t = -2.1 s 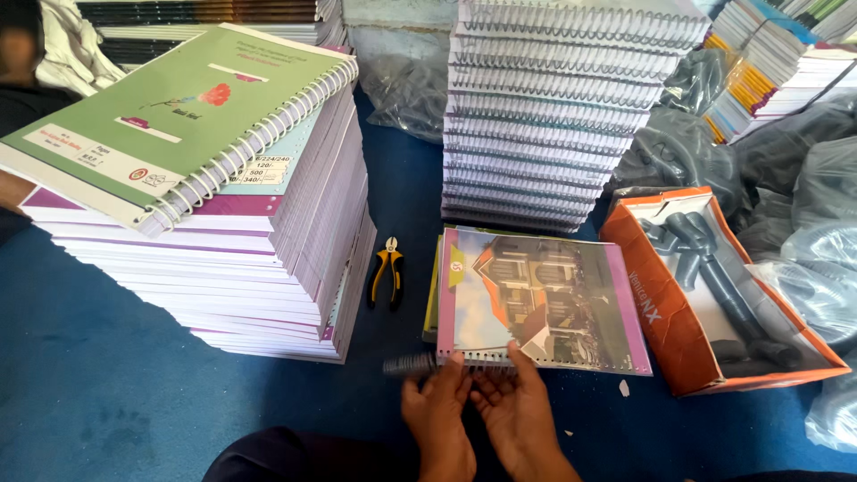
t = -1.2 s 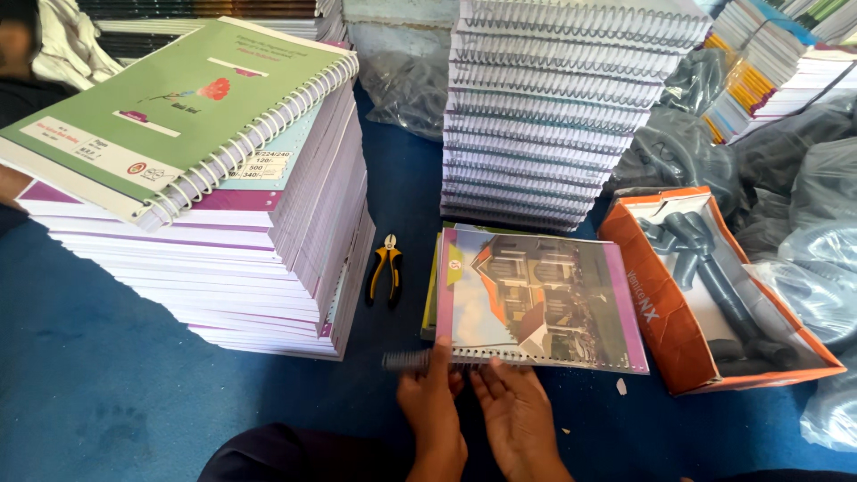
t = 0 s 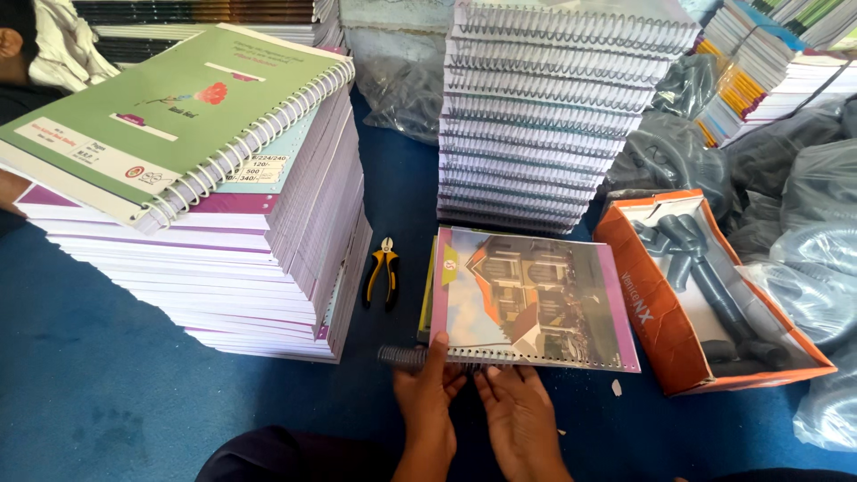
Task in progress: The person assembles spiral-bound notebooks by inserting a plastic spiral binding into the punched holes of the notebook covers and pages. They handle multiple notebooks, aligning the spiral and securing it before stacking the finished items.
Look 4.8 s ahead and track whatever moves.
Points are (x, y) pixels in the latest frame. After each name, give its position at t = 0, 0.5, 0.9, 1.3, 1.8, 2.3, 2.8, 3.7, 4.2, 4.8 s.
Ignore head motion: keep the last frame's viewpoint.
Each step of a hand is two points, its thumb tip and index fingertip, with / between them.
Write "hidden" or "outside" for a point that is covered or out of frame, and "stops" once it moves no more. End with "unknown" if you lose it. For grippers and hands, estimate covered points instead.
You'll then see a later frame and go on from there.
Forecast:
left hand: (443, 337)/(433, 343) (428, 350)/(429, 350) (432, 337)/(425, 331) (433, 332)/(426, 336) (437, 353)/(430, 351) (442, 345)/(440, 352) (448, 339)/(444, 341) (446, 349)/(440, 346) (450, 350)/(445, 350) (456, 353)/(447, 344)
right hand: (496, 371)/(505, 347) (510, 347)/(502, 369) (534, 349)/(518, 348) (530, 347)/(514, 352) (528, 345)/(513, 357) (499, 363)/(497, 362) (526, 357)/(503, 360) (521, 334)/(504, 373) (505, 353)/(497, 357) (506, 348)/(495, 364)

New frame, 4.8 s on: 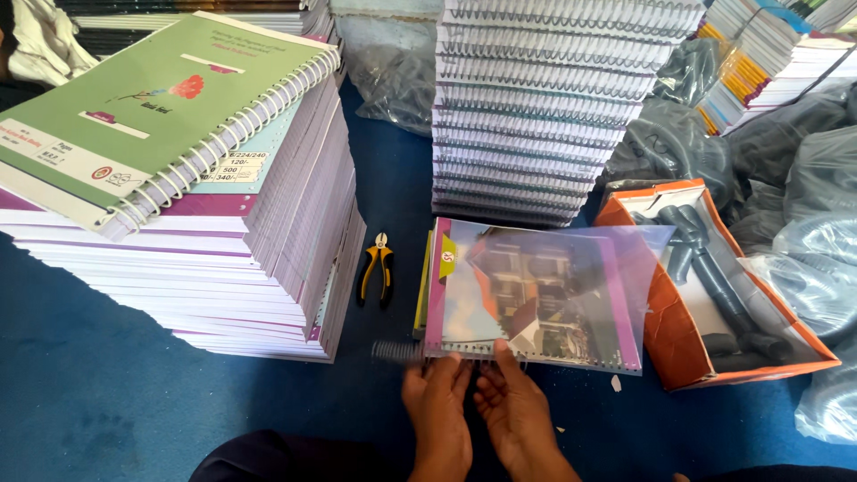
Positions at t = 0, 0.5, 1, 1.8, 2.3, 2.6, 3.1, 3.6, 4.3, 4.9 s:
left hand: (451, 352)/(442, 341) (445, 346)/(442, 345) (445, 350)/(442, 347) (442, 352)/(440, 347) (444, 345)/(444, 348) (453, 349)/(443, 351) (429, 344)/(435, 343) (439, 330)/(429, 338) (439, 338)/(445, 346) (434, 340)/(445, 342)
right hand: (503, 345)/(491, 360) (522, 342)/(498, 364) (507, 346)/(497, 358) (526, 348)/(502, 361) (509, 355)/(503, 357) (502, 353)/(489, 350) (516, 349)/(503, 344) (521, 341)/(506, 357) (533, 354)/(514, 350) (516, 354)/(507, 348)

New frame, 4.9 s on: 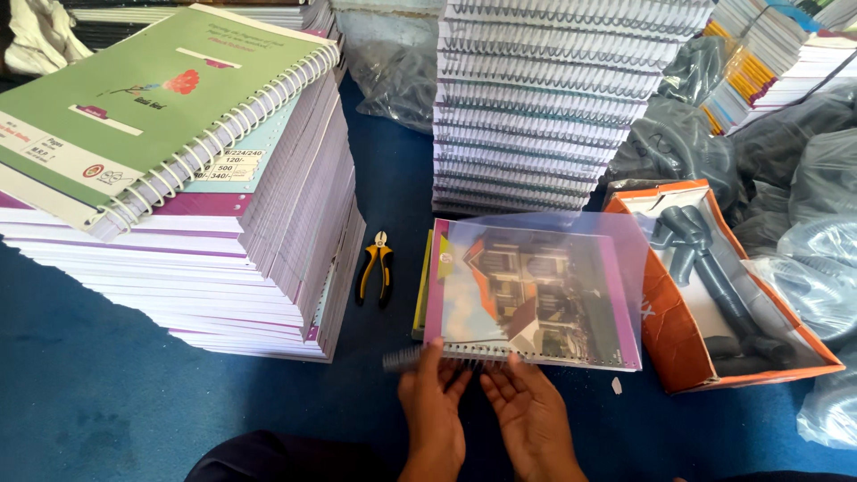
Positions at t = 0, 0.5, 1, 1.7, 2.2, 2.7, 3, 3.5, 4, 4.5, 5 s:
right hand: (519, 357)/(510, 351) (508, 355)/(506, 353) (506, 351)/(502, 364) (536, 363)/(510, 353) (551, 356)/(522, 357) (551, 347)/(523, 361) stops

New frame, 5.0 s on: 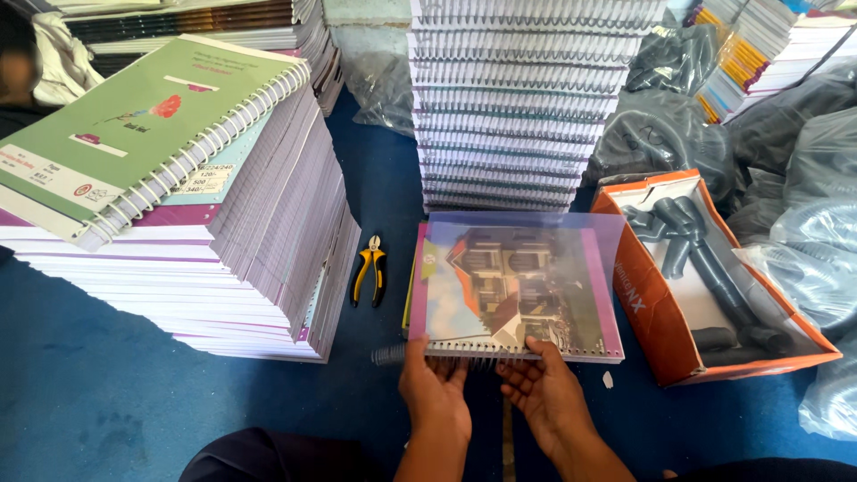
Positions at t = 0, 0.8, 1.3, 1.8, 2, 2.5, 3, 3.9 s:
left hand: (418, 336)/(429, 333) (439, 332)/(441, 338) (437, 338)/(440, 335) (441, 346)/(440, 344) (443, 344)/(442, 342) (443, 343)/(442, 345) (447, 325)/(452, 341) (430, 338)/(442, 344)
right hand: (533, 339)/(516, 351) (535, 347)/(513, 349) (517, 356)/(508, 352) (524, 353)/(502, 358) (520, 328)/(502, 394) (585, 235)/(543, 265) (521, 359)/(509, 387) (533, 344)/(510, 365)

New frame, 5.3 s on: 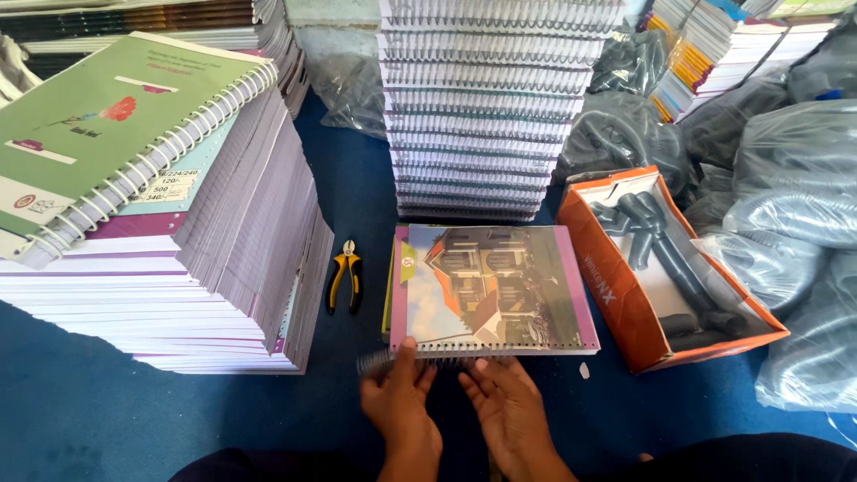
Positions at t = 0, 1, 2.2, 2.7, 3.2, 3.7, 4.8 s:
left hand: (409, 345)/(396, 352) (421, 347)/(409, 353) (422, 350)/(411, 350) (425, 357)/(416, 346) (422, 349)/(414, 352) (426, 346)/(417, 338) (435, 351)/(419, 344)
right hand: (487, 362)/(486, 347) (506, 344)/(491, 346) (496, 346)/(489, 349) (514, 345)/(497, 349) (518, 343)/(498, 350) (513, 350)/(504, 354) (517, 337)/(501, 355)

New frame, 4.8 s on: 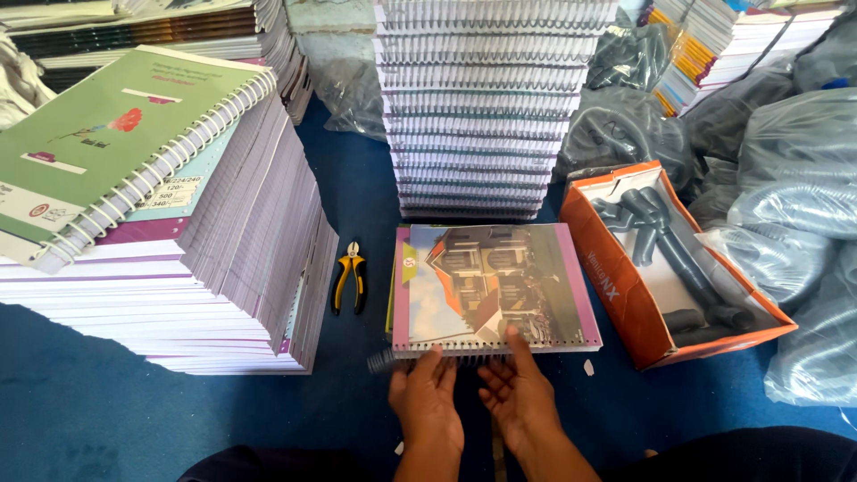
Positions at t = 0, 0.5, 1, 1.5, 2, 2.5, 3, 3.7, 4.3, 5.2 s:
left hand: (433, 348)/(419, 342) (424, 350)/(423, 345) (432, 346)/(423, 346) (427, 349)/(413, 340) (428, 351)/(413, 340) (419, 350)/(412, 345) (413, 356)/(407, 348) stops
right hand: (514, 333)/(500, 352) (524, 338)/(505, 345) (521, 341)/(505, 344) (512, 341)/(503, 347) (509, 344)/(500, 349) (520, 340)/(503, 348) (537, 336)/(509, 348) (501, 345)/(498, 357) (508, 338)/(497, 352) (534, 348)/(512, 345)

